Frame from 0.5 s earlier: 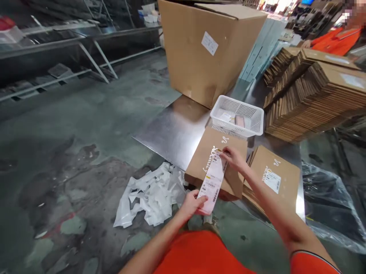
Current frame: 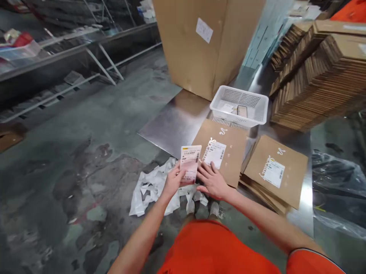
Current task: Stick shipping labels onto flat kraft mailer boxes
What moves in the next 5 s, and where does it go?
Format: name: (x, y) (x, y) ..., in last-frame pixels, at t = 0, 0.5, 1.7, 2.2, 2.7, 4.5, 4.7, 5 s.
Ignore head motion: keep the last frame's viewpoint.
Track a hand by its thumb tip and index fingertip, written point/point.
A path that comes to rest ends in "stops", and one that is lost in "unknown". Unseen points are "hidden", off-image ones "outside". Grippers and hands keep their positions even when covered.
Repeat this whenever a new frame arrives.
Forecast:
strip of shipping labels: (189, 164) (240, 196) (184, 182) (216, 183) (227, 193) (221, 181) (227, 185) (230, 189)
flat kraft mailer with beauty logo: (219, 151) hidden (296, 168) (296, 168) hidden hidden hidden hidden
flat kraft mailer with beauty logo: hidden (222, 152) (222, 152) (254, 164) (307, 171) (307, 171) hidden hidden
flat kraft mailer with beauty logo: hidden hidden hidden (209, 151) (209, 151) hidden (276, 169) (281, 170)
white shipping label: (214, 154) hidden (274, 170) hidden hidden hidden hidden hidden
white shipping label: hidden hidden (211, 154) (247, 166) (289, 175) hidden hidden hidden
left hand: (184, 170)/(187, 170) (241, 203)/(238, 205) (185, 185)/(185, 187) (215, 189)/(215, 192) (229, 196)/(222, 194) (216, 189)/(218, 191) (227, 192)/(225, 194) (230, 196)/(224, 187)

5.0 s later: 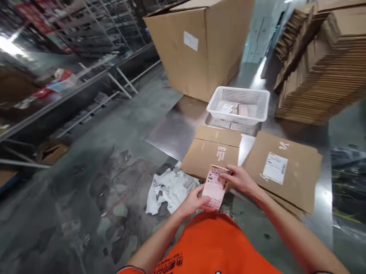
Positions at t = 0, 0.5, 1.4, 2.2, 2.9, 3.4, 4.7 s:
strip of shipping labels: (214, 187) (217, 183) (221, 176) (197, 184) (182, 171) (210, 184) (180, 167)
flat kraft mailer with small print: (212, 153) (212, 153) (279, 166) (275, 166) (275, 166) hidden hidden
flat kraft mailer with small print: hidden hidden (207, 152) (207, 152) (209, 155) hidden (265, 160)
white shipping label: hidden (207, 160) (274, 168) (269, 167) (269, 167) hidden hidden
white shipping label: hidden hidden hidden (206, 160) (207, 159) hidden (262, 162)
right hand: (218, 175)/(222, 177) (210, 152)/(212, 150) (294, 172)/(306, 168) (208, 151)/(211, 153) (218, 163)/(224, 156) unknown

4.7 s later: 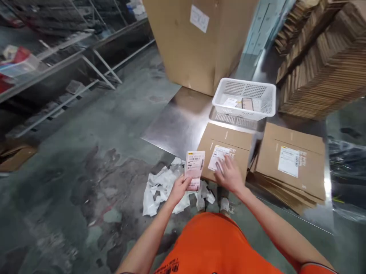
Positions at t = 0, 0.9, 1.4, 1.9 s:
strip of shipping labels: (194, 170) (256, 191) (224, 184) (192, 181)
left hand: (194, 175)/(195, 175) (256, 200)/(248, 202) (223, 184)/(219, 186) (193, 185)/(193, 184)
right hand: (218, 170)/(219, 160) (272, 176)/(267, 165) (225, 164)/(228, 167) (207, 168)/(208, 155)

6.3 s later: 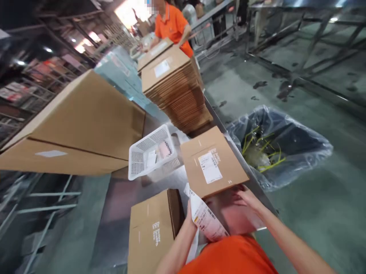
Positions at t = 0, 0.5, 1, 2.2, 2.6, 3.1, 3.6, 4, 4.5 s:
strip of shipping labels: hidden (208, 197) hidden outside outside outside outside outside outside
stack of labeled kraft mailers: (213, 164) (207, 138) (201, 134) stops
white shipping label: hidden hidden hidden hidden hidden hidden (143, 241) (143, 242) (154, 242)
right hand: (236, 188)/(238, 186) (222, 159)/(222, 158) (218, 165)/(218, 166) outside outside outside (136, 235)/(138, 220) (146, 255)/(148, 235) unknown

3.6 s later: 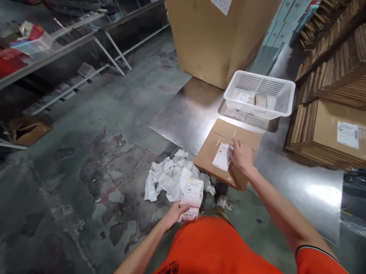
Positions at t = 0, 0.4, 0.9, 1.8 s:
strip of shipping labels: (192, 198) (201, 170) (238, 195) (215, 189)
flat kraft mailer with small print: (228, 153) (231, 153) (248, 163) (290, 189)
white shipping label: (223, 156) (225, 157) (243, 167) (286, 190)
left hand: (193, 204)/(192, 205) (202, 173)/(202, 170) (242, 202)/(238, 205) (217, 187)/(212, 187)
right hand: (227, 148)/(229, 139) (229, 167)/(233, 157) unknown

